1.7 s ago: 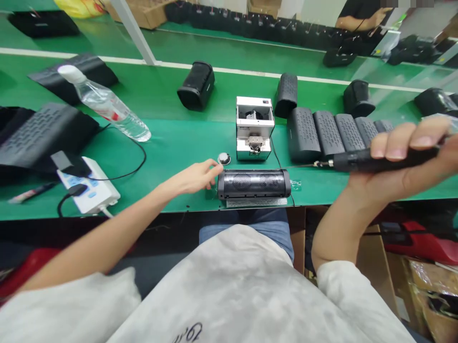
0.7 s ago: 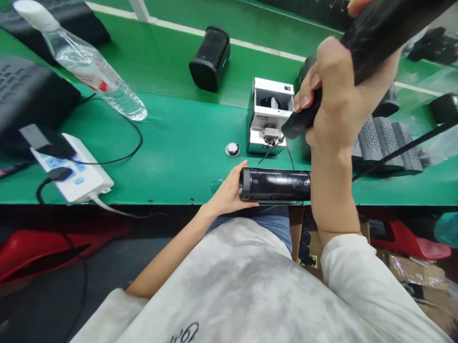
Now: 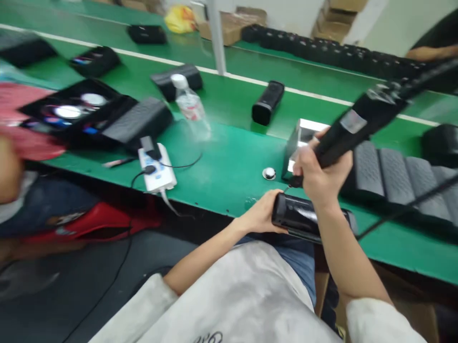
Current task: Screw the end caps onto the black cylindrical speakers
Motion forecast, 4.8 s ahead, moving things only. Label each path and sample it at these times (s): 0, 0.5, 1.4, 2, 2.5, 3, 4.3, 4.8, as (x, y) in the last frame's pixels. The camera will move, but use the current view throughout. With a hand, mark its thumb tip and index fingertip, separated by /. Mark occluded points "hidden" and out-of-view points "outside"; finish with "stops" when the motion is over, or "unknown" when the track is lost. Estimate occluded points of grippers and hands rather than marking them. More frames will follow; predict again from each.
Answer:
black electric screwdriver: (342, 135) (368, 119) (413, 90) (432, 122) (379, 140) (378, 141) outside (443, 171)

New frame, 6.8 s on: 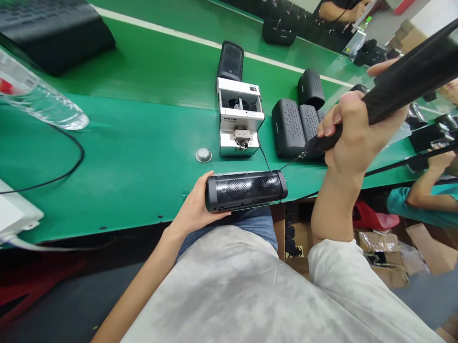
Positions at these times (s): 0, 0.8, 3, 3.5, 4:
black cylindrical speaker: (247, 190) (246, 192) (246, 191) (233, 193) (254, 189)
black electric screwdriver: (390, 93) (356, 111) (243, 195) (298, 105) (335, 44)
left hand: (230, 211)/(214, 171) (231, 212)/(216, 175) (240, 208)/(221, 167) (239, 208)/(225, 167) (235, 209)/(218, 166)
right hand: (341, 93)/(369, 74) (307, 124)/(321, 119) (185, 208)/(212, 193) unknown

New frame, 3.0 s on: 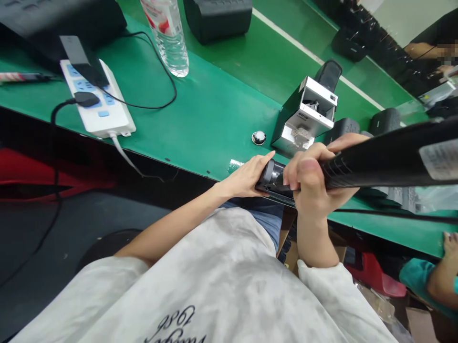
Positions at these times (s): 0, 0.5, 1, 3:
black cylindrical speaker: (285, 183) (271, 180) (291, 185) hidden
black electric screwdriver: (379, 162) (439, 114) outside (427, 175)

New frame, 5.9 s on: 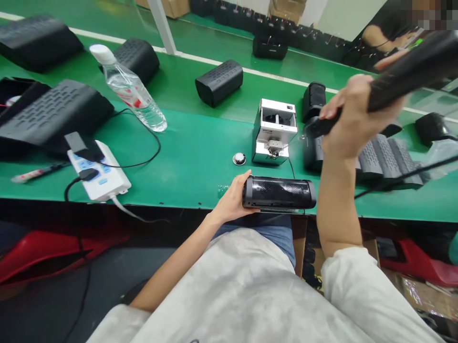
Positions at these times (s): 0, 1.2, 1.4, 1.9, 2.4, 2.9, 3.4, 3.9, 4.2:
black cylindrical speaker: (279, 192) (274, 191) (272, 191) (274, 196) (268, 194) (262, 193) (237, 132) (211, 71) (210, 76)
black electric screwdriver: (386, 86) outside outside (412, 194) (412, 191) outside (345, 204) (328, 198) (328, 200)
left hand: (258, 210)/(251, 170) (260, 210)/(247, 168) (260, 212)/(246, 168) (253, 208)/(249, 176) (245, 205)/(243, 176) (240, 206)/(238, 176) unknown
right hand: (357, 72)/(386, 64) outside outside (358, 183)/(387, 180) (357, 181)/(372, 179) outside (344, 198)/(341, 192) (329, 191)/(325, 189) (329, 191)/(325, 189)

